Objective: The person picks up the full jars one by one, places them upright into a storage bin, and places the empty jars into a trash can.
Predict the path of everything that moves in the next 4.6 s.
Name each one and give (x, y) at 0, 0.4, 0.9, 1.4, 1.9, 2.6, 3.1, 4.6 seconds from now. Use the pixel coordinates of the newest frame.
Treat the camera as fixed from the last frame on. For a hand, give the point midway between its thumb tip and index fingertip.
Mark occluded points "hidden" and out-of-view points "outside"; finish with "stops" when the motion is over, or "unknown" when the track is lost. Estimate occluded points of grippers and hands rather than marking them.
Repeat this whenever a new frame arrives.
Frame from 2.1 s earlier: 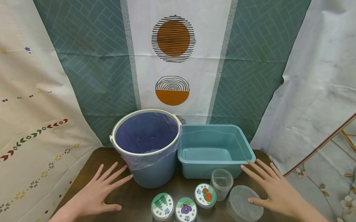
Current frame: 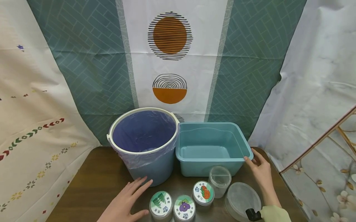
jar with green vegetable picture lid: (161, 206) (161, 206) (162, 206) (162, 207) (165, 196) (195, 158) (200, 137) (190, 127)
left hand: (149, 197) (158, 202) (168, 204) (168, 207) (168, 198) (200, 157) (207, 135) (194, 126)

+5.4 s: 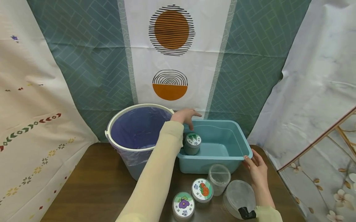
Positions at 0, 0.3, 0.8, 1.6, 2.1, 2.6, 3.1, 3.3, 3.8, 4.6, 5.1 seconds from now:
left hand: (195, 123) (196, 122) (199, 123) (212, 134) (204, 160) (193, 180) (190, 194) (190, 199) (190, 207) stops

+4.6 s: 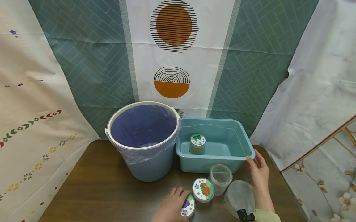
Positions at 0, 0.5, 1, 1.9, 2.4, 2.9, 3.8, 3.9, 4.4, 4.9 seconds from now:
jar with purple fruit picture lid: (185, 207) (183, 207) (180, 190) (206, 146) (214, 129) (219, 130) (223, 135) (222, 150) stops
left hand: (189, 208) (188, 207) (184, 191) (209, 147) (217, 129) (222, 130) (226, 133) (226, 132) stops

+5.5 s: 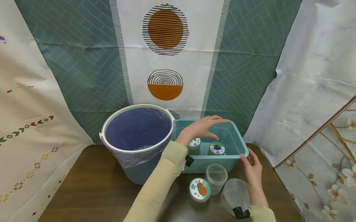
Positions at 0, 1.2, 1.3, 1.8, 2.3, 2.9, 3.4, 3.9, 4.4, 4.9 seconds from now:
left hand: (223, 131) (201, 130) (197, 131) (175, 137) (150, 145) (134, 155) (127, 156) stops
right hand: (244, 151) (244, 151) (244, 151) (244, 151) (244, 151) (244, 152) (244, 152) (244, 152) (246, 153) (237, 173)

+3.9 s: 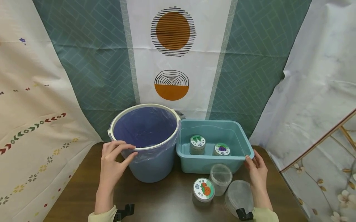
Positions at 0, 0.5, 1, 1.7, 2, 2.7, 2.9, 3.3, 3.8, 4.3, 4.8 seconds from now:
wide clear plastic jar: (241, 199) (241, 199) (241, 199) (241, 199) (241, 199) (241, 199) (241, 200) (247, 188) (226, 156) (200, 135) (177, 124)
left hand: (134, 153) (134, 152) (133, 152) (134, 152) (133, 152) (133, 152) (134, 153) (133, 153) (134, 153) (134, 153) (126, 151)
right hand: (249, 153) (251, 155) (242, 174) (232, 193) (235, 196) (234, 197) (234, 197) (240, 188) (217, 157) (193, 134) (171, 124)

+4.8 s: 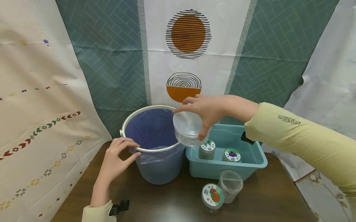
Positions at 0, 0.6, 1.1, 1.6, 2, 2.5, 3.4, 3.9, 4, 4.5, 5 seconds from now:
wide clear plastic jar: (190, 127) (166, 122) (148, 117) (146, 118) (146, 123) (147, 129) hidden hidden hidden hidden hidden
right hand: (184, 127) (158, 121) (139, 114) (139, 113) (139, 118) (137, 118) (142, 108) (162, 118) (166, 121) (193, 133) (213, 153)

